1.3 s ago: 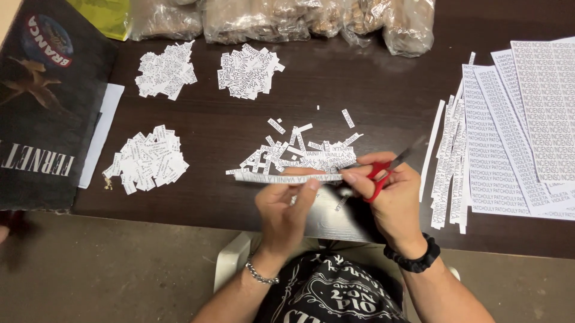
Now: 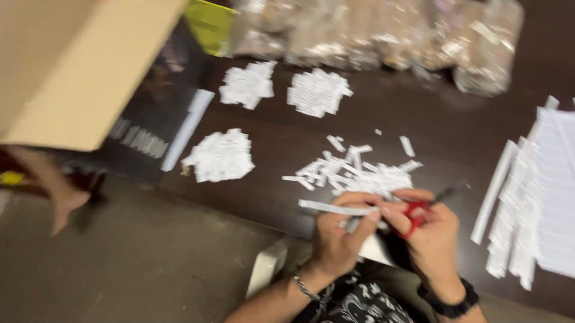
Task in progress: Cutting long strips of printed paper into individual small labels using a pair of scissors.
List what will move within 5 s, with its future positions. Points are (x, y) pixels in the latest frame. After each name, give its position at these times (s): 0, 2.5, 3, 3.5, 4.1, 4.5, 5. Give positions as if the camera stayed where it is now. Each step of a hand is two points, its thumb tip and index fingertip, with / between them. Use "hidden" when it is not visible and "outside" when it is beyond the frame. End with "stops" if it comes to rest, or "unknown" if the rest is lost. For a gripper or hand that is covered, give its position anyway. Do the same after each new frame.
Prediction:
red-handled scissors: (426, 207) hidden hidden (449, 207) (433, 245) (394, 237) (398, 232)
printed vanilla label strip: (339, 209) (340, 201) (339, 199) (344, 202) (330, 198) (367, 198) (374, 204)
left hand: (374, 213)/(380, 210) (359, 199)/(361, 198) (358, 200)/(361, 200) (364, 204)/(364, 206) (356, 194)/(359, 196) (383, 196)/(389, 200) (400, 202)/(400, 203)

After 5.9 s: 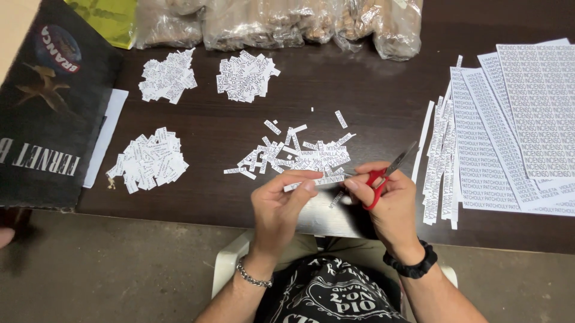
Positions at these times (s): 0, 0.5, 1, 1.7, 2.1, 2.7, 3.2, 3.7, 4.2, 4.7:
red-handled scissors: (385, 176) (333, 210) (330, 209) (367, 187) (371, 188) (334, 210) (327, 204) (406, 184) (475, 222) (507, 248)
printed vanilla label strip: (314, 182) (311, 182) (308, 186) (302, 186) (332, 200) (316, 179) (316, 182) hidden hidden hidden
long paper label strip: (421, 145) (421, 145) (421, 145) (421, 145) (421, 145) (421, 145) (421, 145) (421, 145) (421, 145) (427, 158)
left hand: (313, 183)/(316, 190) (316, 181)/(322, 185) (318, 184)/(324, 188) (312, 183)/(304, 186) (327, 201)/(333, 200) (309, 182)/(314, 179) (314, 186)/(317, 187) (310, 178)/(306, 186) (377, 237)/(359, 199) (409, 252)/(420, 209)
right hand: (345, 184)/(355, 171) (310, 234)/(312, 217) (307, 230)/(315, 224) (343, 205)/(339, 196) (335, 202)/(348, 176) (314, 234)/(313, 212) (308, 227)/(311, 215) (383, 201)/(372, 186) (467, 233)/(432, 218) (482, 250)/(458, 234)

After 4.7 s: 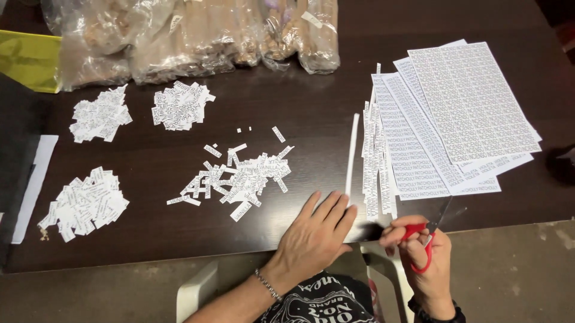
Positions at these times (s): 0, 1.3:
red-handled scissors: (429, 231) (328, 192)
long paper label strip: (351, 160) (221, 210)
left hand: (353, 252)/(352, 208) (187, 239)/(212, 231)
right hand: (407, 238)/(391, 226) (290, 208)/(297, 204)

